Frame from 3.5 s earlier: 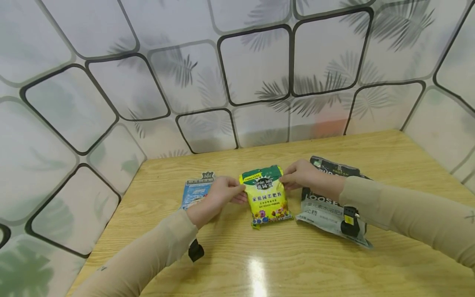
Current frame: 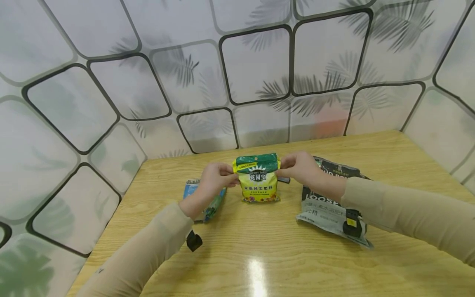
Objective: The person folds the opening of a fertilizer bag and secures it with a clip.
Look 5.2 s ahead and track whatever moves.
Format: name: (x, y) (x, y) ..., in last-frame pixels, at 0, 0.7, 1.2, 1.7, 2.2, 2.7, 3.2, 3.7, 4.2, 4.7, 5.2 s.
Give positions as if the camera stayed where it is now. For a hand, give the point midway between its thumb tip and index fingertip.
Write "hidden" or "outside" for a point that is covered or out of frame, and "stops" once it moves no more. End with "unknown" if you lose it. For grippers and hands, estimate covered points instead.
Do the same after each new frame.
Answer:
left hand: (238, 175) (238, 176) (238, 175) (237, 173) (235, 168) (233, 166) (235, 167) (236, 168) (236, 171) (238, 175) (238, 176)
right hand: (275, 173) (275, 173) (275, 171) (276, 168) (276, 164) (275, 160) (275, 166) (274, 169) (274, 170) (274, 172) (274, 175)

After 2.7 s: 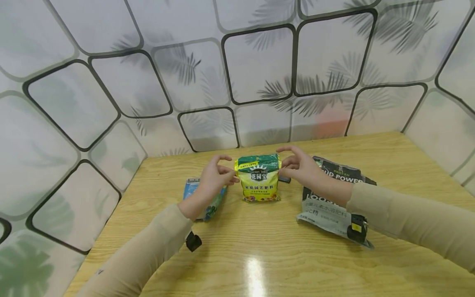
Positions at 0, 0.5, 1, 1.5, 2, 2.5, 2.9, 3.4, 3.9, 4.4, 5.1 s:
left hand: (235, 165) (236, 167) (237, 168) (237, 170) (239, 174) (239, 176) (242, 173) (241, 175) stops
right hand: (277, 160) (277, 166) (276, 169) (276, 170) (276, 172) stops

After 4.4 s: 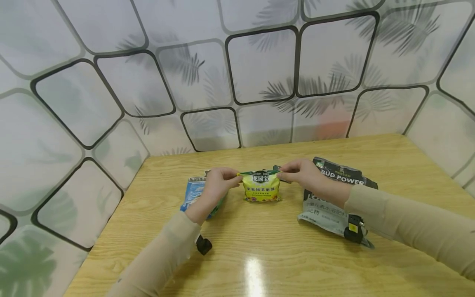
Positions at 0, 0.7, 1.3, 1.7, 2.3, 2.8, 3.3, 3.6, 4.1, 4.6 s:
right hand: (276, 174) (276, 174) (276, 174) (277, 173) (280, 165) (278, 162) (278, 161) (275, 161) (275, 160) (276, 157)

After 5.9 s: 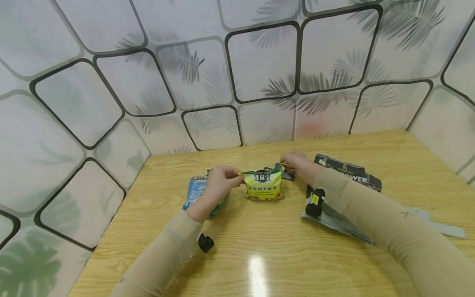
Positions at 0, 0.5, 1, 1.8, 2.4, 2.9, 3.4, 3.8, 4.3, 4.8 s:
right hand: (282, 160) (283, 162) (278, 164) (275, 165) (275, 165) (275, 164) (275, 165) (275, 167) (276, 169) (279, 168)

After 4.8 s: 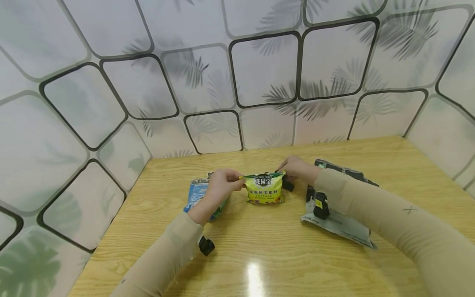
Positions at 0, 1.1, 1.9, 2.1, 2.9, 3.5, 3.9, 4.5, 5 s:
black bag clip: (286, 183) (291, 182) (298, 185) (299, 184) (298, 178) (298, 173) (298, 171) (297, 168) (295, 167)
right hand: (279, 172) (284, 174) (291, 176) (292, 175) (294, 171) (295, 167) (295, 165) (294, 162) (292, 162)

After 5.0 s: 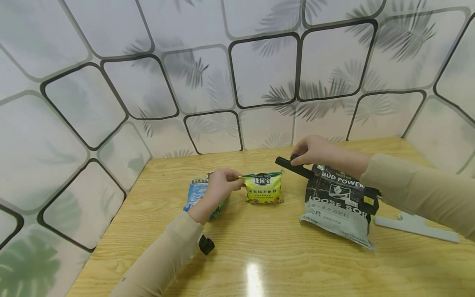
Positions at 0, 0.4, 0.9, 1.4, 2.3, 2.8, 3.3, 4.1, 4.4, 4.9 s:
black bag clip: (295, 167) (292, 169) (290, 169) (285, 169) (275, 170) (274, 168) (269, 171) (263, 172) stops
right hand: (292, 162) (288, 163) (287, 164) (281, 165) (272, 166) (271, 167) (267, 172) (262, 175) stops

